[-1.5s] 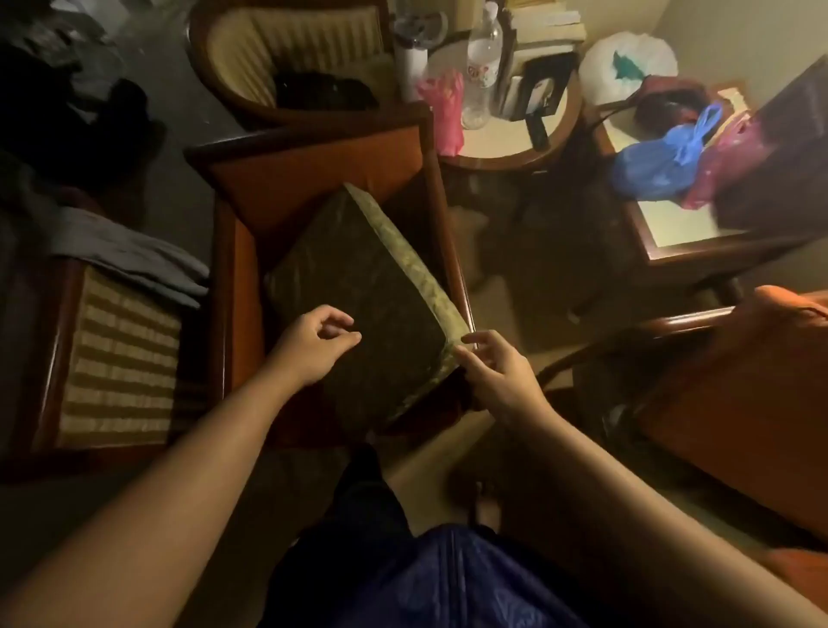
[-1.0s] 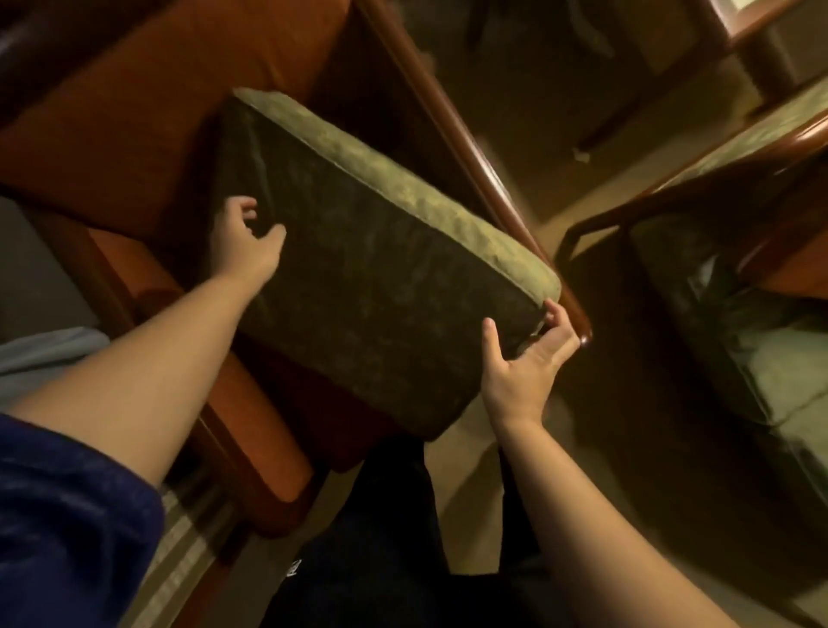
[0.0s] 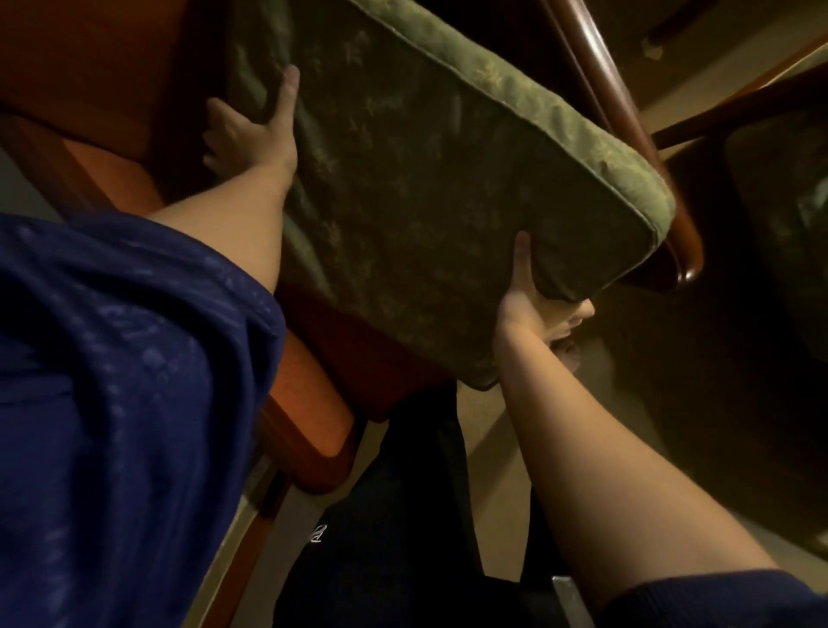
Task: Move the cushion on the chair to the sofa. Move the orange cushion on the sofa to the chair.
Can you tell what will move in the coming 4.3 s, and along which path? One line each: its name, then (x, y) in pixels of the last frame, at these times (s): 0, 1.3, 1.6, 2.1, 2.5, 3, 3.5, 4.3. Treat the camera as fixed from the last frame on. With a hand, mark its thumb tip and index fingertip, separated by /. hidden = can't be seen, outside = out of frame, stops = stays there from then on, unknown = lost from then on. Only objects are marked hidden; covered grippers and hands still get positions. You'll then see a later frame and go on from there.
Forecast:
green patterned cushion: (420, 181) outside outside outside outside outside outside outside
right hand: (536, 229)/(577, 289) outside outside outside outside outside outside outside

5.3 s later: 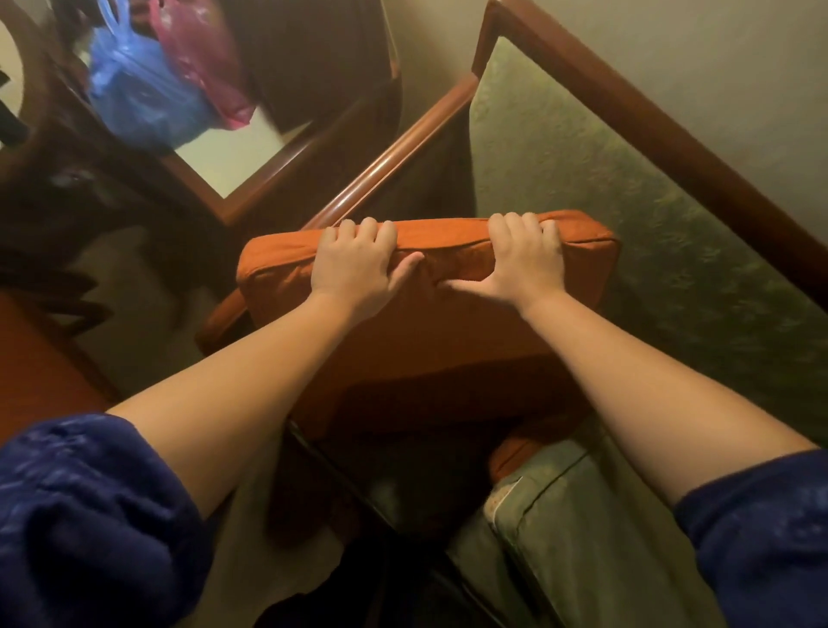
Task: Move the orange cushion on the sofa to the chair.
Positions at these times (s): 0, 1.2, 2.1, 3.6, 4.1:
orange cushion: (427, 317) outside outside outside outside
right hand: (444, 279)/(501, 242) outside unknown

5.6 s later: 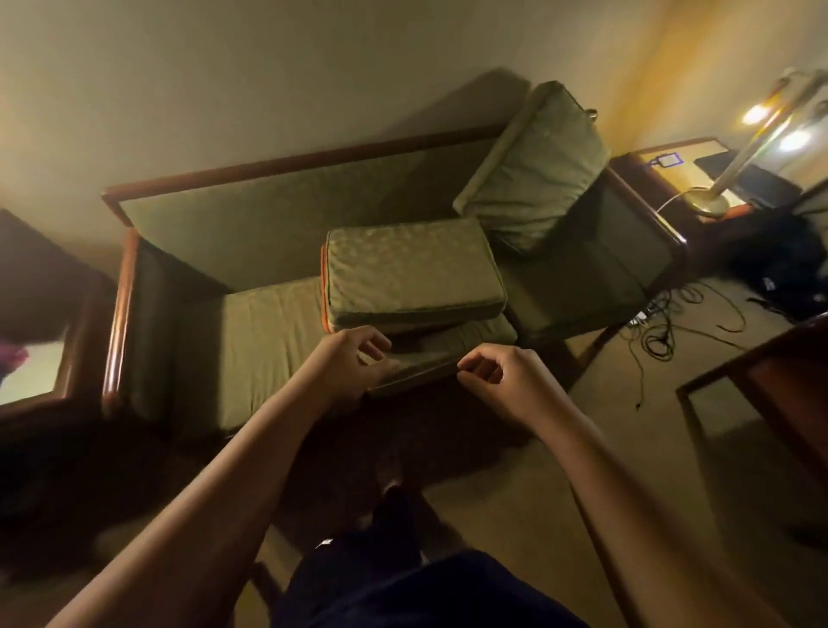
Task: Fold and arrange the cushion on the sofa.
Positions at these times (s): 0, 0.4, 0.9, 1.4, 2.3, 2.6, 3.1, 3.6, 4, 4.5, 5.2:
green patterned cushion: (411, 272) (411, 272) (411, 272) (414, 263) (420, 248) (408, 232) (291, 202) (206, 175) (205, 195) (216, 203) (189, 150)
left hand: (396, 365)/(389, 350) (390, 255)/(385, 249) (401, 194)/(396, 192) (398, 226)/(380, 219) (412, 213)/(397, 230) (402, 219)/(377, 231) (263, 213)/(258, 198) (188, 188)/(182, 180) (177, 208)/(177, 202) (196, 216)/(197, 202) (276, 177)/(271, 177)
right hand: (459, 376)/(460, 368) (452, 266)/(454, 263) (440, 197)/(440, 195) (422, 223)/(429, 206) (434, 225)/(447, 225) (426, 217)/(433, 218) (338, 192)/(328, 190) (269, 182)/(258, 177) (256, 201)/(246, 195) (261, 211)/(258, 200) (304, 173)/(312, 164)

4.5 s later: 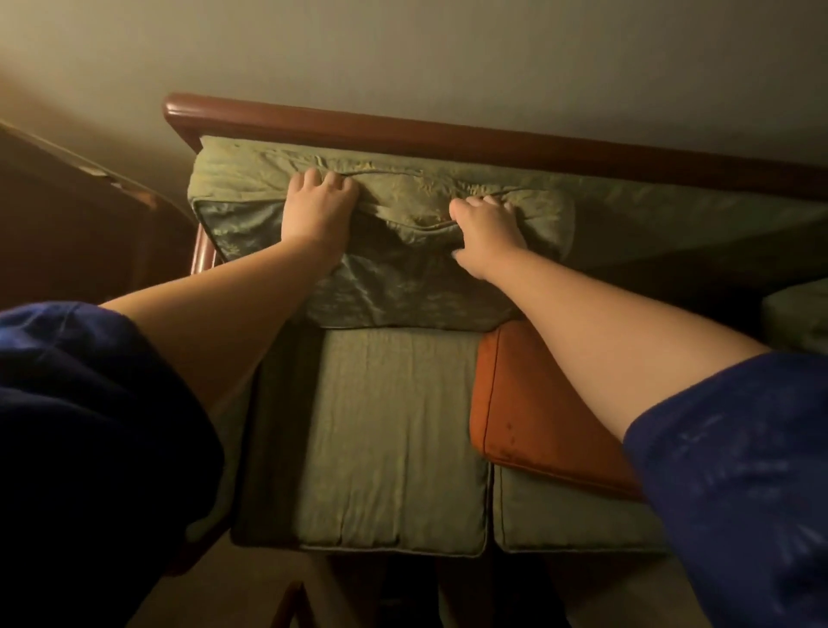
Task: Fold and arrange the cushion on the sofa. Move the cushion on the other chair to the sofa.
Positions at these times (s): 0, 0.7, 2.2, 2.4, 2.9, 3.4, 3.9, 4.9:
left hand: (335, 230)/(343, 194) (686, 539)/(619, 426) outside outside outside outside outside outside
right hand: (456, 249)/(458, 223) (786, 567)/(802, 501) unknown

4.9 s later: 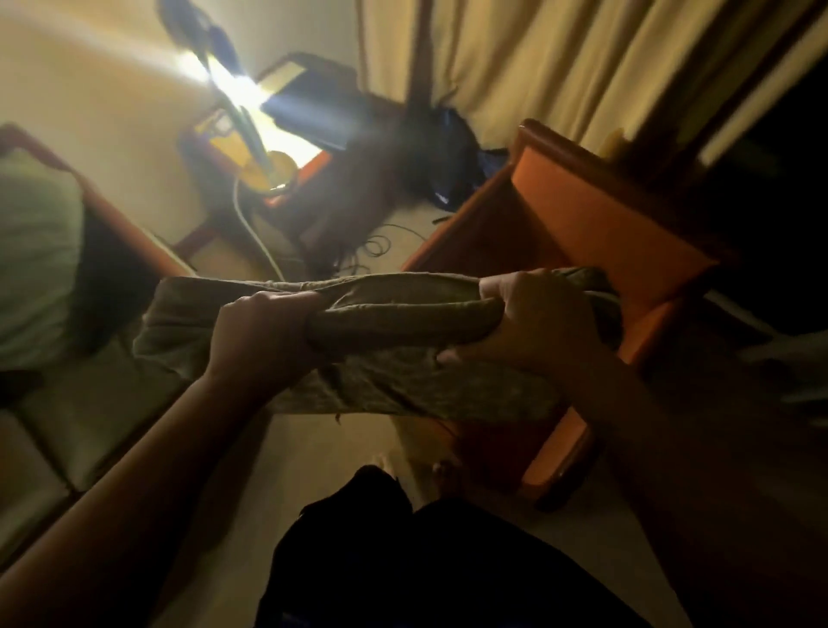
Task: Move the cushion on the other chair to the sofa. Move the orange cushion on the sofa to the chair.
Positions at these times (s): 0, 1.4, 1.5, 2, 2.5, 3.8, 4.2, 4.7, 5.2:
green patterned cushion: (388, 347) outside outside outside outside outside stops
left hand: (349, 345)/(326, 311) outside outside outside outside outside outside outside outside
right hand: (441, 345)/(474, 316) outside outside outside outside outside outside outside outside

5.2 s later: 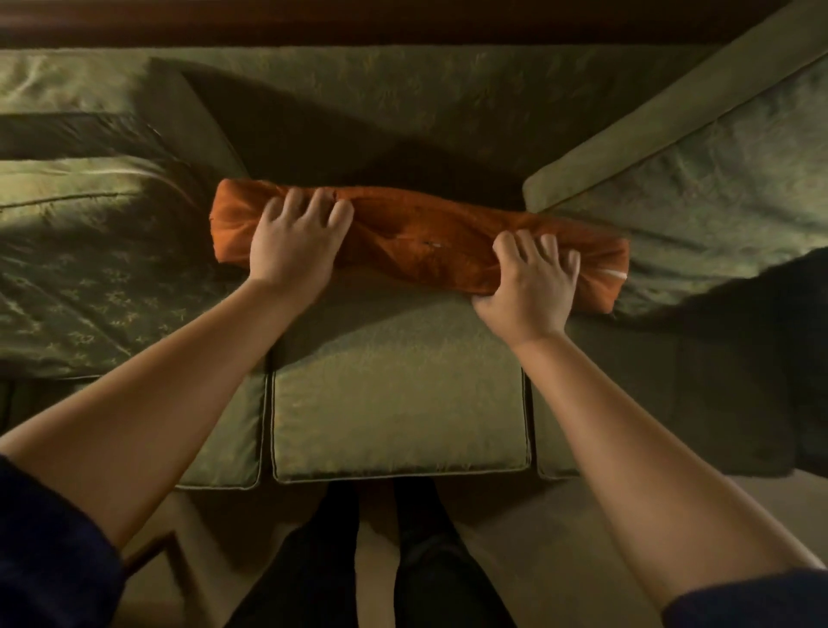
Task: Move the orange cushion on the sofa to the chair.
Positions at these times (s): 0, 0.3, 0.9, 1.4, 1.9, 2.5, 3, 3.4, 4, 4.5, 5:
orange cushion: (420, 243) (411, 307) outside outside outside outside outside outside outside outside outside
left hand: (327, 238)/(336, 200) (304, 309)/(315, 278) outside outside outside outside outside outside outside outside outside
right hand: (471, 290)/(501, 256) (483, 354)/(505, 326) outside outside outside outside outside outside outside outside outside

